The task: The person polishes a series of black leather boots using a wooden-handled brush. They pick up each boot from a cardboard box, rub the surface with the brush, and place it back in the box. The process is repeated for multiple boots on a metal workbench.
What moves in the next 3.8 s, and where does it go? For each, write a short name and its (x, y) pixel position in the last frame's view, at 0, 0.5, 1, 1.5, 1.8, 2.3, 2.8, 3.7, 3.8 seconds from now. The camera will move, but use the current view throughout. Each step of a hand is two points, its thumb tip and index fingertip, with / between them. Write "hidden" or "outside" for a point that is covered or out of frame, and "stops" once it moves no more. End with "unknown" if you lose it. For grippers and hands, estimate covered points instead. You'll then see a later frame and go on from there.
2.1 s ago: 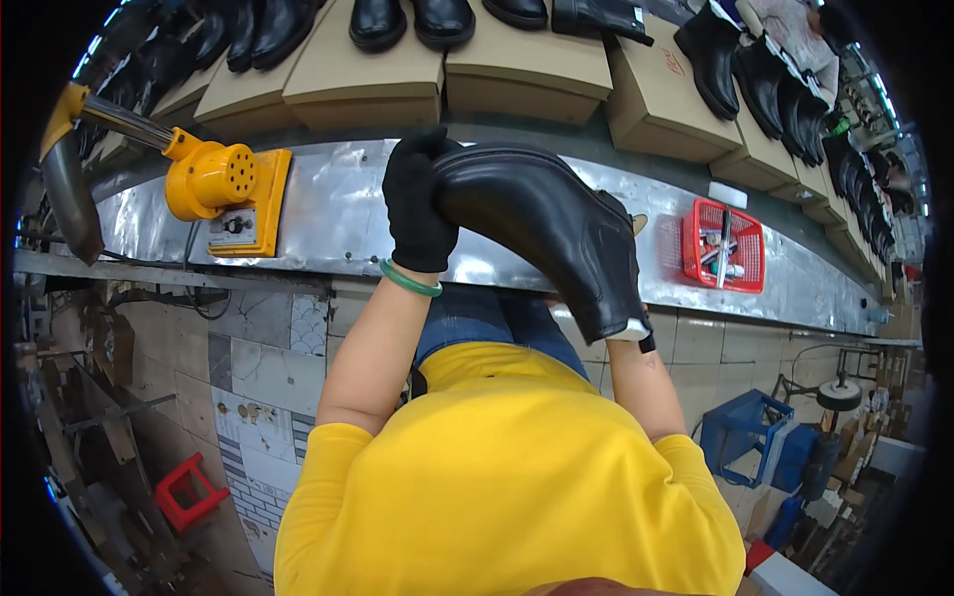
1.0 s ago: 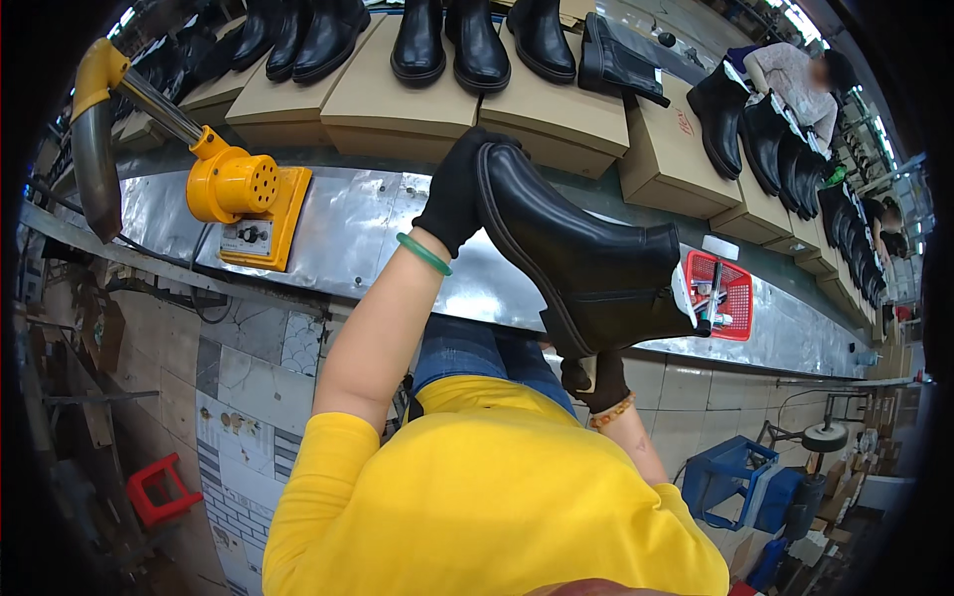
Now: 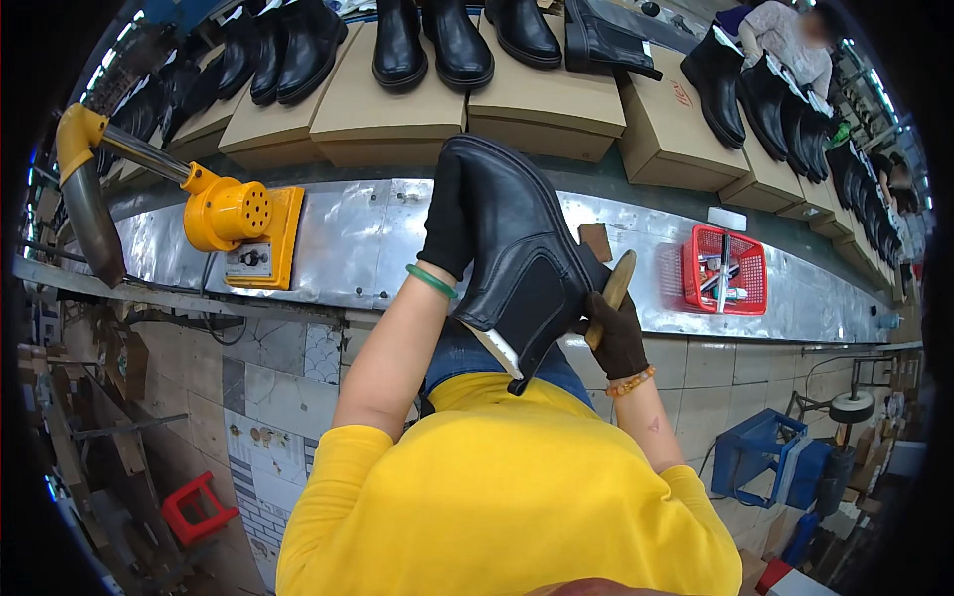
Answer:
black leather ankle boot: (522, 261) (565, 228) (560, 276) (649, 211) (735, 122) (694, 73) stops
black leather ankle boot: (604, 42) (604, 42) (604, 42) (604, 42) (604, 42) (604, 42) (604, 42) (598, 112) (548, 174)
wooden-handled brush: (611, 298) (611, 298) (644, 235) (625, 292) (704, 235) (719, 150) (651, 83) (659, 35) (592, 70)
left hand: (444, 158)/(485, 158) (539, 231)/(557, 217) (525, 261)/(555, 272) (464, 157)/(563, 168) (497, 210)/(522, 217) (431, 222)/(463, 221) (425, 219)/(460, 217) (502, 227)/(486, 174) (508, 230)/(494, 170)
right hand: (592, 293)/(586, 273) (596, 292)/(582, 284) (632, 221)/(623, 211) (645, 266)/(633, 250) (735, 219)/(725, 204) (737, 133)/(731, 134) (643, 63)/(644, 65) (627, 60)/(616, 34) (558, 110)/(543, 79)

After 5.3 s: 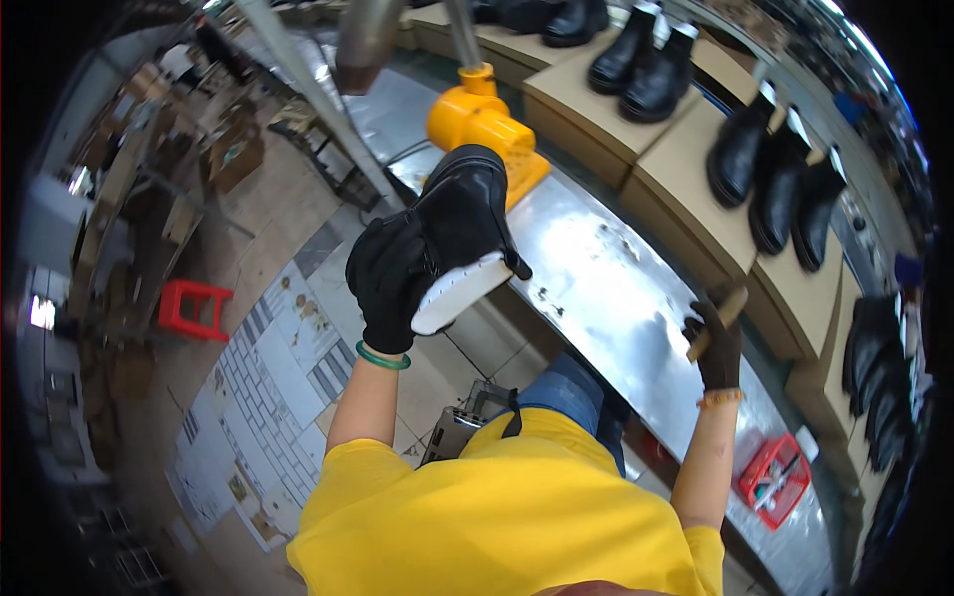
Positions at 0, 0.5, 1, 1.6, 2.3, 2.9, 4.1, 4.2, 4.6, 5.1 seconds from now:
black leather ankle boot: (465, 231) (366, 201) (365, 199) (634, 272) (666, 313) (667, 312) (698, 359) (703, 382) (691, 407) (683, 366)
wooden-handled brush: (717, 323) (709, 355) (708, 355) (770, 309) (796, 304) (797, 311) (782, 382) (774, 396) (770, 426) (732, 412)
left hand: (439, 265)/(423, 243) (372, 216)/(361, 210) (366, 211)/(360, 210) (620, 301)/(622, 293) (649, 341)/(656, 311) (644, 339)/(657, 324) (670, 381)/(691, 331) (655, 390)/(684, 336) (628, 372)/(643, 321) (660, 324)/(679, 263)
right hand: (707, 306)/(706, 296) (704, 333)/(703, 327) (707, 330)/(701, 328) (811, 299)/(792, 289) (825, 278)/(805, 281) (825, 282)/(804, 285) (786, 352)/(768, 353) (778, 374)/(765, 372) (755, 407)/(743, 397) (725, 402)/(709, 385)

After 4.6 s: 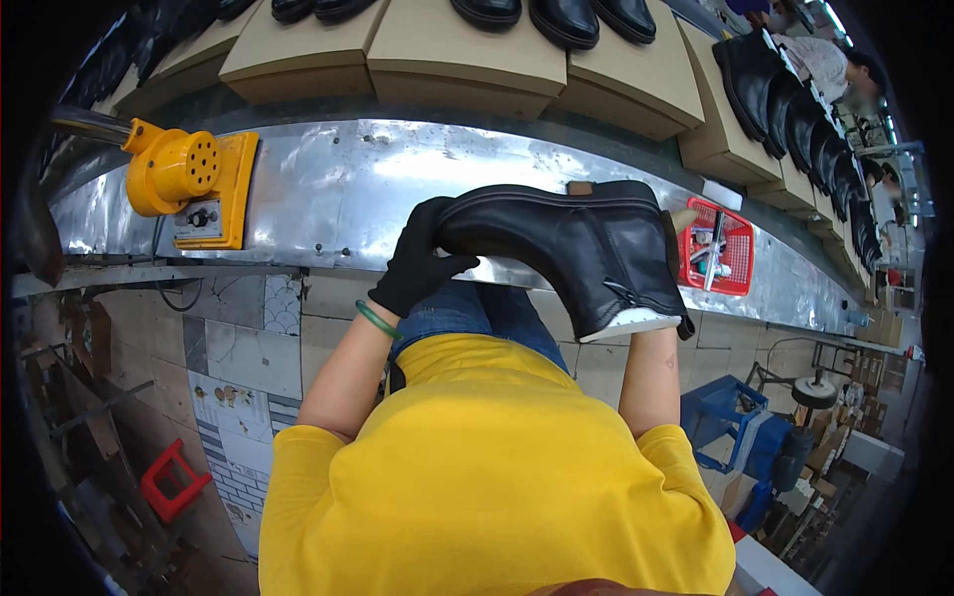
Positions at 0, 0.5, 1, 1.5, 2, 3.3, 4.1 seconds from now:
black leather ankle boot: (574, 250) (522, 221) (546, 206) (552, 187) (554, 144) (526, 177) (531, 218)
wooden-handled brush: (681, 221) (626, 226) (566, 295) (567, 289) (569, 282) (672, 144) (664, 144)
left hand: (475, 265)/(453, 203) (451, 211)/(430, 126) (490, 140)/(474, 80) (449, 55)/(499, 68) (424, 62)/(450, 67) (477, 206)/(497, 165) (489, 244)/(496, 202)
right hand: (649, 209)/(628, 205) (611, 221)/(580, 213) (565, 239)/(547, 222) (546, 262)/(526, 247) (607, 227)/(564, 216) (677, 133)/(671, 86) (718, 113)/(663, 126)

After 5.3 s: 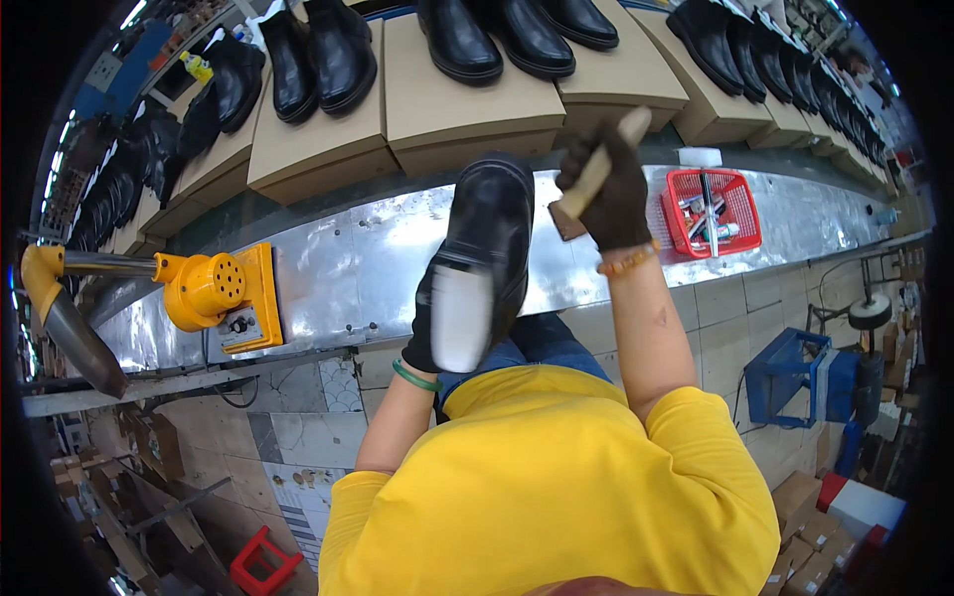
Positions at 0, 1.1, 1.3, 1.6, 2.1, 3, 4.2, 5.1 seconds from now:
black leather ankle boot: (480, 256) (708, 33) (661, 34) stops
black leather ankle boot: (198, 127) (198, 127) (198, 127) (198, 127) (198, 127) (208, 98) (195, 98) (390, 230)
wooden-handled brush: (602, 164) (714, 130) (683, 105) (637, 131) (519, 206) (494, 222) (479, 216) (534, 243)
left hand: (476, 295)/(448, 253) (472, 248)/(447, 211) (457, 251)/(427, 220) (458, 247)/(428, 217) (280, 170)/(260, 170) (218, 126)/(207, 126) (205, 139)/(201, 132) (348, 249)/(352, 217)
right hand: (607, 119)/(587, 137) (715, 106)/(716, 95) (680, 83)/(686, 82) (677, 74)/(674, 95) (498, 193)/(499, 197) (478, 225)/(478, 217) (461, 216)/(460, 209) (515, 254)/(505, 212)

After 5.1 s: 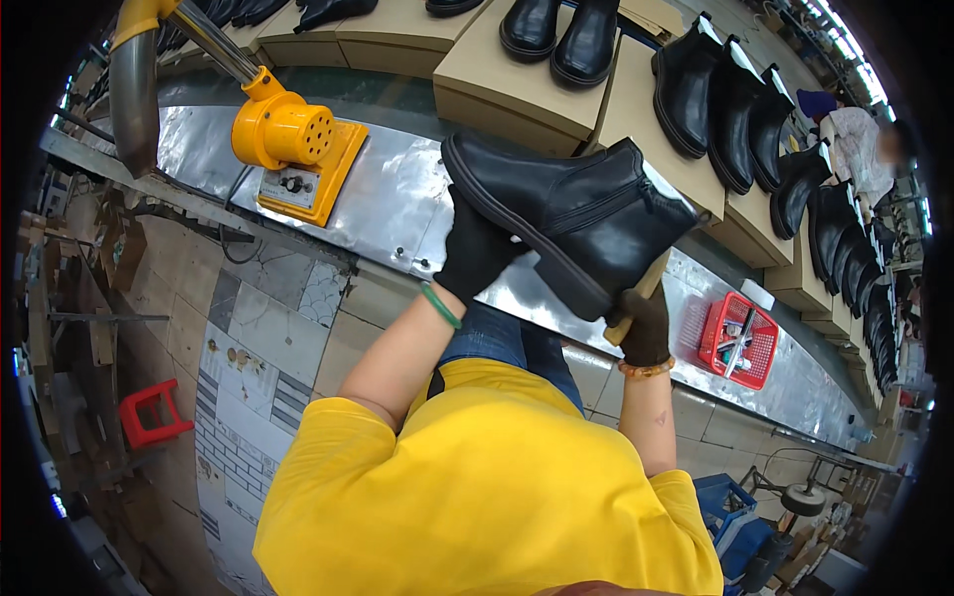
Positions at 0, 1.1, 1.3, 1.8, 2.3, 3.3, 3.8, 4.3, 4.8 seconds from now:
black leather ankle boot: (574, 216) (530, 226) (518, 225) (438, 233) (251, 269) (221, 250) (213, 255) (220, 255) (303, 242)
wooden-handled brush: (638, 295) (578, 266) (577, 276) (543, 283) (558, 283) (554, 284) (553, 283) (551, 280) (575, 263)
left hand: (487, 195)/(496, 167) (492, 213)/(501, 184) (504, 222)/(497, 181) (461, 241)/(429, 186) (275, 256)/(230, 242) (193, 241)/(206, 227) (215, 235)/(203, 221) (194, 242)/(202, 224) (273, 234)/(299, 209)
right hand: (622, 295)/(625, 255) (561, 266)/(547, 250) (559, 274)/(559, 241) (522, 270)/(525, 241) (540, 261)/(535, 261) (537, 265)/(532, 261) (537, 263)/(531, 260) (535, 261)/(531, 259) (589, 230)/(578, 226)

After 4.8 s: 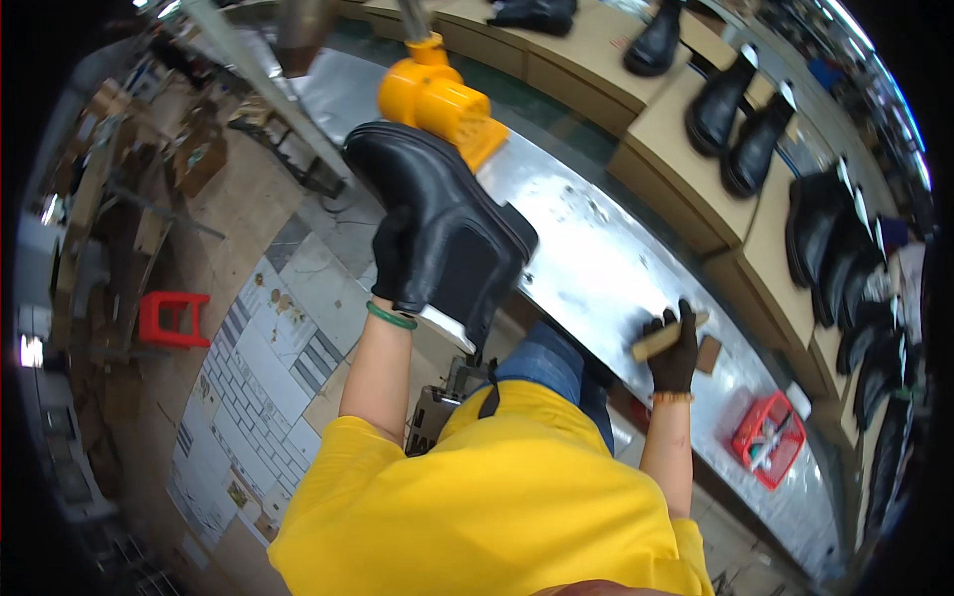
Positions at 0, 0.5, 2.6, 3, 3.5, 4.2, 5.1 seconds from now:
black leather ankle boot: (444, 231) (608, 309) (651, 293) (680, 307) (686, 311) (687, 321) (699, 341)
wooden-handled brush: (668, 337) (712, 268) (754, 246) (790, 251) (801, 265) (805, 272) (810, 328)
left hand: (404, 208)/(436, 194) (602, 275)/(610, 283) (659, 294)/(660, 241) (683, 333)/(678, 238) (688, 334)/(698, 242) (683, 346)/(703, 253) (691, 368)/(724, 278)
right hand: (690, 310)/(681, 303) (752, 245)/(731, 254) (795, 257)/(774, 225) (842, 268)/(815, 239) (846, 260)/(822, 260) (842, 249)/(823, 261) (849, 321)/(832, 317)

